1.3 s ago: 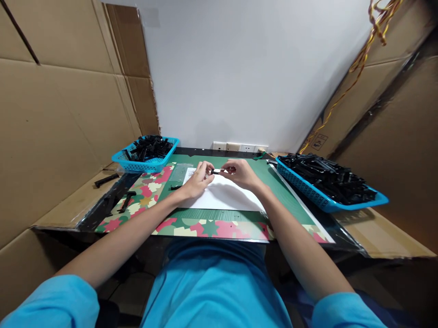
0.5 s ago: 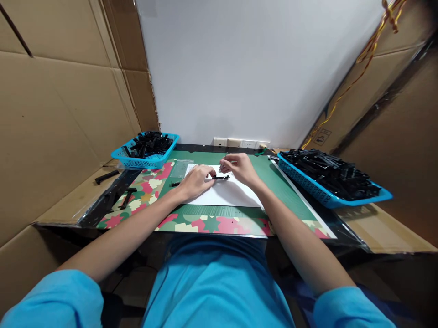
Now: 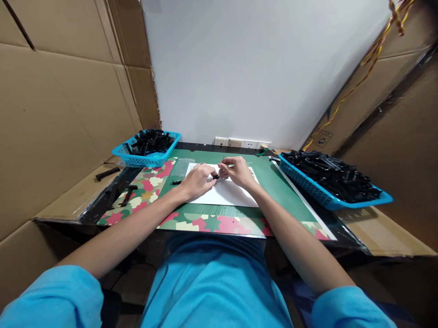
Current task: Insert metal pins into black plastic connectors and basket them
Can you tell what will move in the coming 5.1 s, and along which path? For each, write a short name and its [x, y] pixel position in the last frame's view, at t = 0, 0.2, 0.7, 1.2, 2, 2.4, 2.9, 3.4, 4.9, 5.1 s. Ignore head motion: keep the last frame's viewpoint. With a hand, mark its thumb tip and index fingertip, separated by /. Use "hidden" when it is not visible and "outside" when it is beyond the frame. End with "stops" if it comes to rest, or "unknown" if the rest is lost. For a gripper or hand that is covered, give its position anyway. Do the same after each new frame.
black plastic connector: [218, 177] [217, 177] [217, 176] [200, 153] [196, 151] [195, 150] [196, 151] [196, 153] [202, 156] [211, 160]
left hand: [216, 179]/[217, 178] [216, 179]/[217, 178] [215, 179]/[217, 178] [202, 156]/[200, 153] [198, 155]/[199, 154] [200, 155]/[200, 155] [200, 156]/[200, 155] [200, 157]/[201, 156] [204, 161]/[206, 162] [212, 166]/[214, 168]
right hand: [216, 164]/[221, 170] [216, 165]/[221, 172] [216, 165]/[219, 174] [221, 156]/[219, 164] [208, 182]/[207, 184] [210, 176]/[208, 177] [209, 179]/[204, 180] [208, 181]/[201, 183] [208, 172]/[209, 174] [215, 162]/[216, 164]

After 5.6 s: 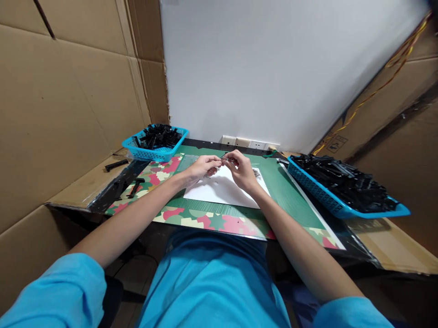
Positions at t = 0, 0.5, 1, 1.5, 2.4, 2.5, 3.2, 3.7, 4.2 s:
black plastic connector: [220, 159] [219, 159] [209, 157] [210, 159] [205, 152] [204, 152] [205, 154] [212, 160] [215, 165]
left hand: [225, 162]/[222, 165] [224, 164]/[222, 167] [209, 166]/[209, 166] [210, 166]/[212, 166] [205, 157]/[208, 159] [206, 157]/[208, 159] [206, 158]/[209, 160] [212, 166]/[215, 167] [214, 173]/[217, 173]
right hand: [223, 159]/[224, 162] [224, 161]/[223, 163] [217, 181]/[219, 182] [218, 177]/[219, 180] [213, 177]/[209, 176] [213, 177]/[209, 175] [220, 177]/[216, 178] [216, 176]/[217, 178] [221, 168]/[221, 171]

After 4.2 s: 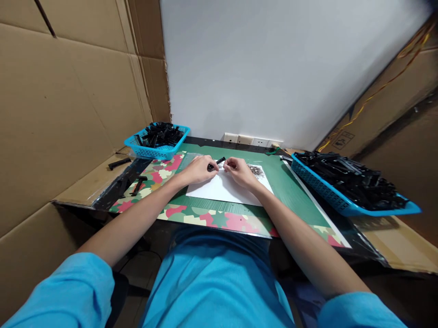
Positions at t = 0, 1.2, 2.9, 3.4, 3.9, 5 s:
left hand: [216, 171]/[219, 171] [224, 163]/[223, 167] [216, 163]/[216, 167] [219, 164]/[218, 168] [221, 169]/[223, 172] [221, 172]/[225, 174]
right hand: [224, 166]/[224, 169] [223, 162]/[223, 164] [248, 170]/[237, 169] [238, 171]/[232, 171] [233, 175]/[232, 176] [234, 174]/[233, 174]

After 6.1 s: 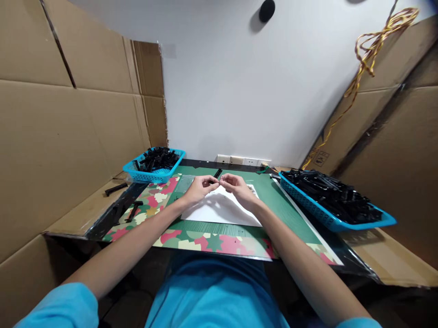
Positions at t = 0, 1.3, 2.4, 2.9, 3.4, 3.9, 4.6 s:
black plastic connector: [216, 177] [219, 187] [219, 195] stops
left hand: [221, 184]/[220, 184] [220, 190]/[223, 189] [221, 200]/[227, 197] stops
right hand: [220, 181]/[221, 183] [230, 184]/[232, 185] [228, 192]/[228, 193] [228, 191]/[228, 192] [228, 190]/[229, 194] [231, 183]/[227, 185] [224, 179]/[228, 183]

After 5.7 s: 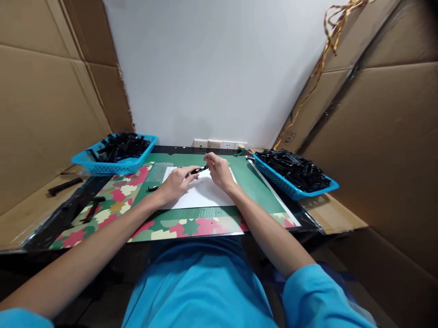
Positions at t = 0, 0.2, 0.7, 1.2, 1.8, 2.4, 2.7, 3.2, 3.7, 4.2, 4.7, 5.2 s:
black plastic connector: [200, 170] [198, 167] [241, 147] [318, 165] hidden hidden hidden hidden hidden hidden hidden hidden
black plastic connector: hidden hidden hidden hidden hidden hidden hidden hidden [117, 138] [191, 162] [196, 173] [193, 170]
left hand: [198, 175]/[203, 169] [196, 169]/[199, 167] [193, 169]/[196, 165] [192, 172]/[196, 174] [152, 145]/[156, 144] [117, 161]/[108, 153] [117, 159]/[104, 154] [120, 160]/[107, 154] [125, 134]/[118, 142] [195, 157]/[194, 158] [201, 170]/[201, 173] [198, 166]/[198, 170]
right hand: [207, 159]/[204, 162] [204, 162]/[203, 165] [243, 150]/[242, 151] [314, 168]/[311, 167] [226, 153]/[223, 158] [203, 178]/[203, 179] [205, 181]/[205, 182] [206, 176]/[206, 178] [205, 170]/[202, 174] [208, 159]/[209, 156] [202, 167]/[205, 160] [200, 163]/[202, 163]

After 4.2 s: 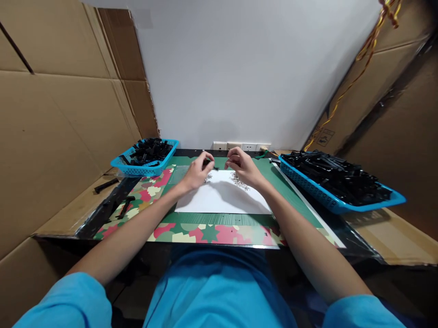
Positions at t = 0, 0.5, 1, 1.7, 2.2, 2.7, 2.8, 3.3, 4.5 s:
black plastic connector: [209, 165] [214, 176] [212, 174] [212, 172] [210, 172] [212, 173] [212, 172] [216, 176] [217, 181]
left hand: [214, 160]/[212, 161] [219, 173]/[220, 177] [216, 170]/[216, 173] [215, 170]/[216, 172] [214, 166]/[213, 172] [215, 168]/[215, 174] [215, 168]/[215, 174] [220, 175]/[222, 175] [222, 182]/[220, 188]
right hand: [227, 162]/[228, 159] [221, 170]/[224, 163] [219, 167]/[221, 166] [216, 169]/[222, 175] [214, 169]/[218, 176] [215, 167]/[220, 176] [216, 168]/[220, 175] [225, 171]/[226, 175] [228, 179]/[230, 183]

